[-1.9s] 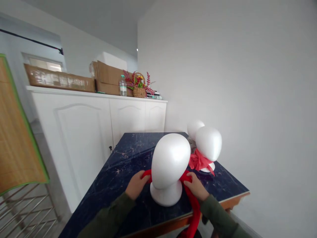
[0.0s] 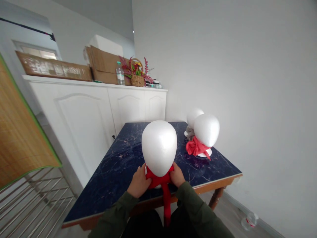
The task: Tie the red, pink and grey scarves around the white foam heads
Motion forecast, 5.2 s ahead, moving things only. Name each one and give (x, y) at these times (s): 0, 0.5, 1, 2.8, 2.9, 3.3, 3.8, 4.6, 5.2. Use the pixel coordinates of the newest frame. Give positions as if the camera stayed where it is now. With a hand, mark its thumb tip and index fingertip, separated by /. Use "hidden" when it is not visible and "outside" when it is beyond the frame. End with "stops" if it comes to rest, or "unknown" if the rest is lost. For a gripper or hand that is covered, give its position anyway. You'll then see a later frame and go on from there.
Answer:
white foam head: (159, 152) (216, 152) (221, 150) stops
red scarf: (161, 180) (211, 178) (216, 174) (210, 171) (210, 171) (211, 175) stops
left hand: (148, 178)/(151, 166) (206, 182)/(196, 162) (209, 179)/(201, 162) (201, 169)/(200, 163) (202, 171)/(199, 162) (195, 182)/(193, 166) (159, 180)/(164, 174) (160, 184)/(165, 174) (159, 184)/(165, 174)

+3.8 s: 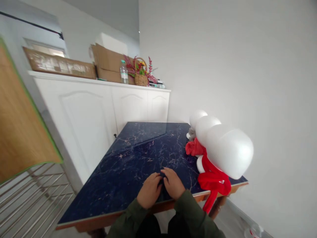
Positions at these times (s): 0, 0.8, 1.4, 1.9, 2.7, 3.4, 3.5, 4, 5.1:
white foam head: (226, 153) (226, 153) (226, 153) (226, 153) (226, 153) (226, 153) (226, 153) (226, 153) (201, 151)
red scarf: (214, 181) (214, 181) (214, 181) (214, 181) (214, 181) (214, 181) (214, 181) (214, 181) (196, 189)
left hand: (159, 184)/(165, 177) (160, 189)/(166, 178) (159, 188)/(165, 177) (160, 188)/(166, 177) (160, 188)/(166, 177) (160, 188)/(166, 177) (159, 188)/(166, 177) (160, 187)/(165, 177) (192, 177)/(185, 158)

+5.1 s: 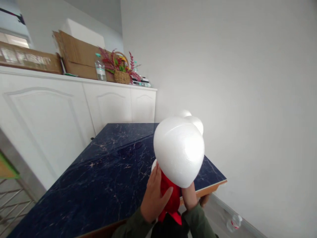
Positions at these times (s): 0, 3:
white foam head: (178, 156) (148, 152)
red scarf: (172, 198) (113, 189)
left hand: (169, 185)/(161, 164) (113, 145)/(113, 144)

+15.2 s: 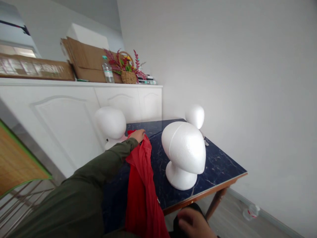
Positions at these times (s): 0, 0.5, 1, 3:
white foam head: (184, 153) (178, 146) (99, 146) (106, 138)
white foam head: (195, 118) (195, 118) (195, 118) (190, 132)
grey scarf: (204, 139) (204, 139) (204, 139) (188, 158)
left hand: (148, 133)/(148, 132) (184, 171)/(169, 148) (111, 164)/(87, 155) (182, 184)/(183, 172)
right hand: (180, 218)/(178, 215) (190, 168)/(184, 162) (174, 189)/(173, 176) (197, 157)/(195, 155)

